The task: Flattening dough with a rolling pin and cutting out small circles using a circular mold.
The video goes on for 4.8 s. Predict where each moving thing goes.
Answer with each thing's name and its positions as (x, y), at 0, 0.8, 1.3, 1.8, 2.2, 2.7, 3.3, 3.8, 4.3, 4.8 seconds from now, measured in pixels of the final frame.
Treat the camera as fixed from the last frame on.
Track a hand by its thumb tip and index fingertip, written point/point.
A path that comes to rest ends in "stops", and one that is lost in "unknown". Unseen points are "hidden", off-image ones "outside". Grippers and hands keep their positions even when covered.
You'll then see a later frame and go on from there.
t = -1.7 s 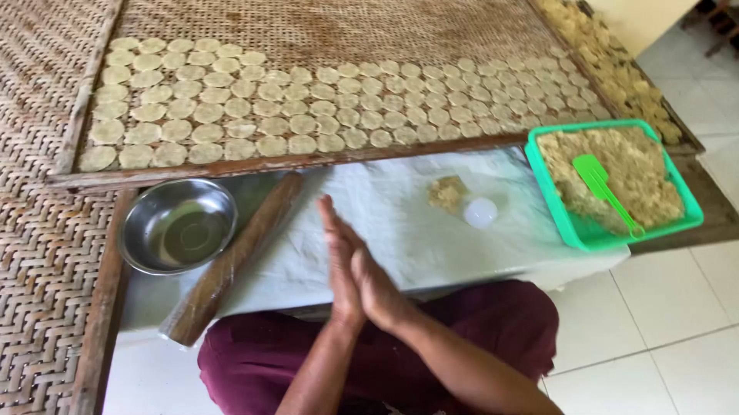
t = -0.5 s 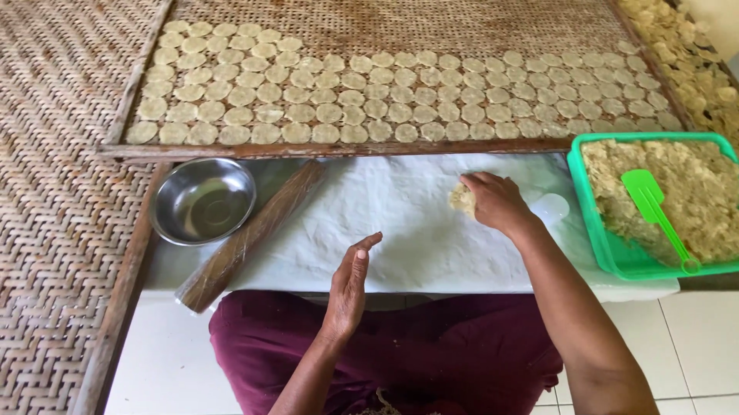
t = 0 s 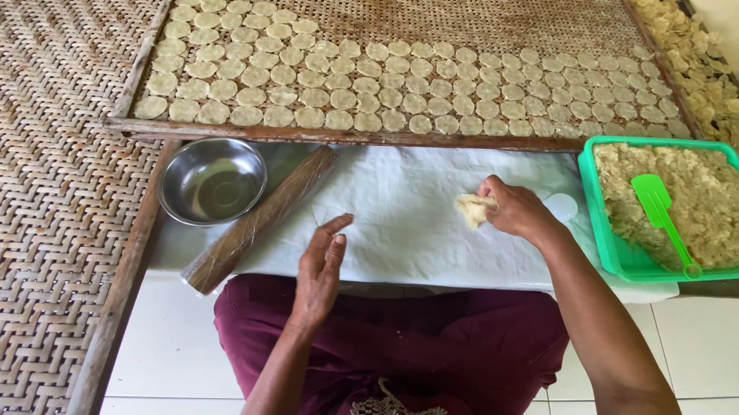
small piece of pale yellow dough: (473, 209) (416, 236) stops
plastic-wrapped wooden rolling pin: (261, 220) (270, 215) (273, 224) (370, 247) (416, 244) (410, 226) (413, 249) (408, 212) (415, 236) (422, 238)
left hand: (342, 237)/(350, 219) (259, 259)/(232, 224) (261, 262)/(240, 226) (340, 278)/(341, 236) (398, 267)/(390, 227) (387, 184)/(377, 148) (390, 255)/(379, 216) (392, 171)/(390, 130) (397, 232)/(384, 195) (386, 256)/(395, 209)
right hand: (488, 212)/(484, 192) (460, 244)/(425, 206) (451, 238)/(433, 204) (417, 255)/(388, 207) (437, 263)/(439, 224) (434, 196)/(436, 172) (441, 247)/(450, 217) (433, 176)/(439, 151) (438, 226)/(449, 196) (452, 262)/(453, 213)

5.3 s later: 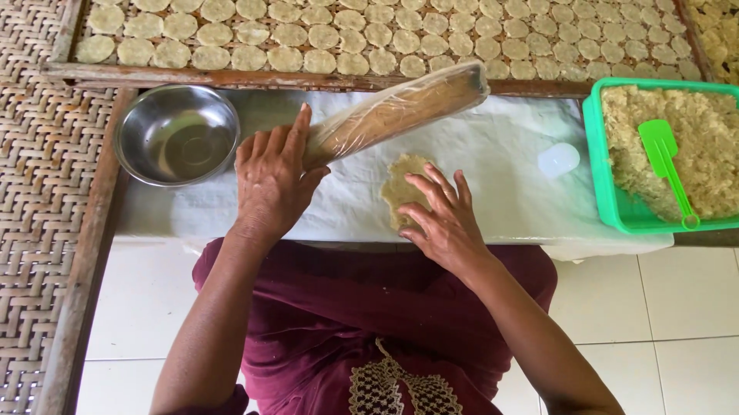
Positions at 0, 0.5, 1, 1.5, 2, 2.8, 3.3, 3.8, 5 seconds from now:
small piece of pale yellow dough: (406, 190) (407, 185) (409, 161) stops
plastic-wrapped wooden rolling pin: (369, 123) (363, 137) (372, 160) (410, 201) (403, 188) (403, 168) (402, 177) (403, 189) (399, 150)
left hand: (325, 174)/(304, 105) (322, 185)/(302, 119) (330, 198)/(323, 139) (386, 200)/(379, 154) (375, 171)/(366, 132) (380, 122)/(375, 78) (373, 159)/(364, 120) (372, 186)/(358, 147) (385, 122)/(377, 72)
right hand: (402, 237)/(404, 217) (414, 197)/(419, 191) (474, 193)/(457, 184) (457, 183)/(453, 162) (450, 166)/(443, 146) (451, 121)/(452, 102) (441, 154)/(445, 130) (442, 179)/(461, 146) (434, 110)/(442, 81)

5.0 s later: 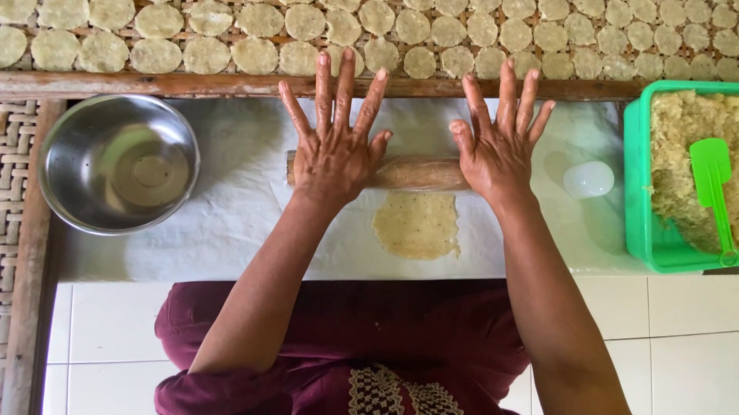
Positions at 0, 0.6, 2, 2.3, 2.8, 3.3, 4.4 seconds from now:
plastic-wrapped wooden rolling pin: (406, 173) (407, 205) (413, 246) (419, 251) (423, 236) (420, 169) (412, 213)
left hand: (390, 135)/(381, 71) (385, 222)/(361, 168) (390, 249)/(374, 197) (374, 271)/(384, 222) (409, 249)/(389, 180) (397, 100)/(395, 39) (381, 224)/(369, 174)
right hand: (455, 124)/(467, 78) (441, 213)/(464, 161) (459, 261)/(470, 201) (466, 275)/(471, 224) (457, 237)/(471, 185) (466, 112)/(471, 72) (446, 217)/(465, 165)

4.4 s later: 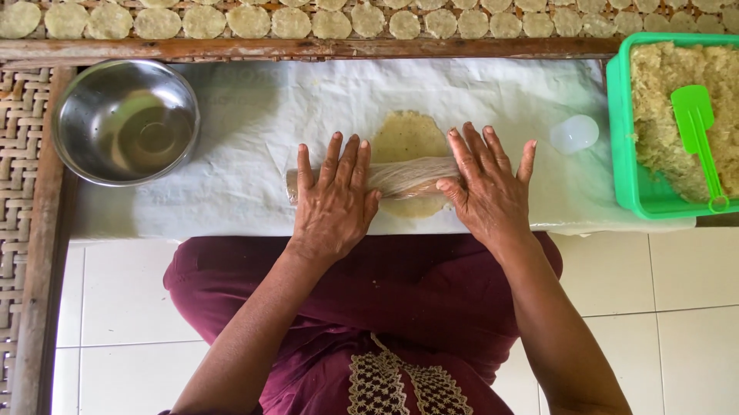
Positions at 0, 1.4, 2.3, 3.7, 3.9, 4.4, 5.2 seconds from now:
small piece of pale yellow dough: (410, 150) (410, 150) (410, 150) (390, 157) (399, 154) stops
plastic-wrapped wooden rolling pin: (405, 180) (415, 217) (415, 187) (402, 206) (403, 205) (415, 153) (408, 139)
left hand: (376, 192)/(363, 144) (384, 242)/(385, 182) (392, 187)/(370, 136) (371, 233)/(369, 175) (371, 233)/(370, 172) (405, 148)/(395, 84) (386, 116)/(377, 61)
right hand: (437, 182)/(455, 132) (453, 238)/(462, 190) (454, 182)/(461, 131) (433, 158)/(427, 151) (430, 163)/(429, 140) (446, 130)/(451, 86) (433, 108)/(440, 65)

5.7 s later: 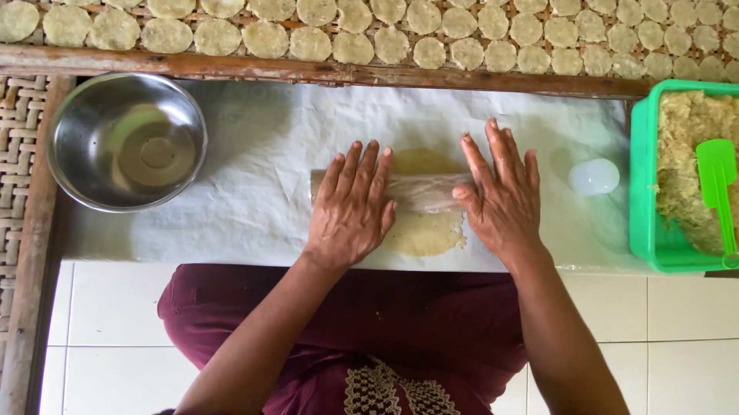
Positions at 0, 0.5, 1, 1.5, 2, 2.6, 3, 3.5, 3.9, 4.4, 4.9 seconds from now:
plastic-wrapped wooden rolling pin: (425, 191) (422, 169) (424, 224) (423, 158) (417, 180) (413, 234) (412, 193) (419, 194) (420, 229) (420, 154) (416, 165)
left hand: (393, 202)/(384, 148) (398, 150)/(392, 95) (379, 257)/(372, 209) (394, 108)/(403, 51) (384, 173)/(371, 123) (361, 240)/(374, 184) (394, 168)/(382, 102) (381, 175)/(374, 120) (386, 253)/(379, 194) (393, 86)/(399, 23) (380, 113)/(385, 44)
right hand: (455, 190)/(464, 137) (452, 143)/(462, 95) (447, 272)/(468, 209) (459, 122)/(471, 77) (443, 179)/(457, 129) (447, 264)/(452, 212) (458, 167)/(462, 129) (454, 188)/(462, 142) (450, 254)/(469, 198) (470, 101)/(477, 62) (462, 121)/(465, 74)

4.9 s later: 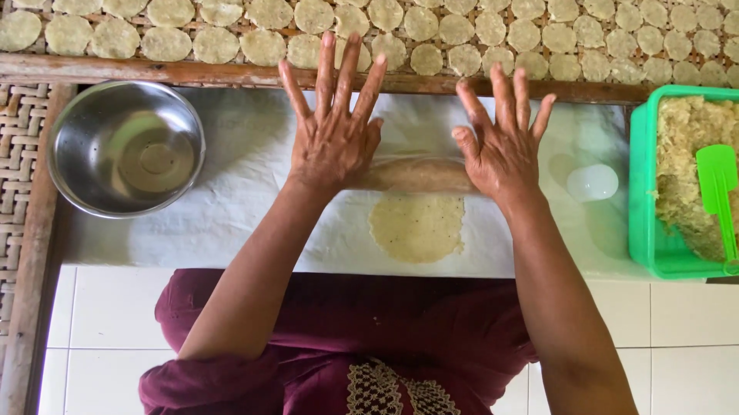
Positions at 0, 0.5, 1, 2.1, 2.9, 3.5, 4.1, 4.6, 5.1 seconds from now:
plastic-wrapped wooden rolling pin: (413, 175) (420, 196) (417, 147) (330, 182) (235, 186) (212, 203) stops
small translucent plastic cup mold: (592, 183) (592, 183) (592, 183) (592, 183) (560, 206) (422, 171) (406, 172) (408, 167) (410, 165)
left hand: (377, 124)/(382, 56) (390, 202)/(376, 141) (375, 73)/(388, 18) (298, 237)/(268, 180) (226, 259)/(163, 201) (302, 166)/(315, 132) (323, 154)/(334, 118) (333, 158)/(346, 124) (335, 157)/(352, 122)
right hand: (459, 132)/(462, 85) (456, 204)/(467, 149) (456, 86)/(467, 40) (619, 225)/(661, 190) (554, 220)/(556, 184) (420, 191)/(410, 155) (412, 186)/(393, 153) (416, 184)/(393, 153) (423, 184)/(398, 145)

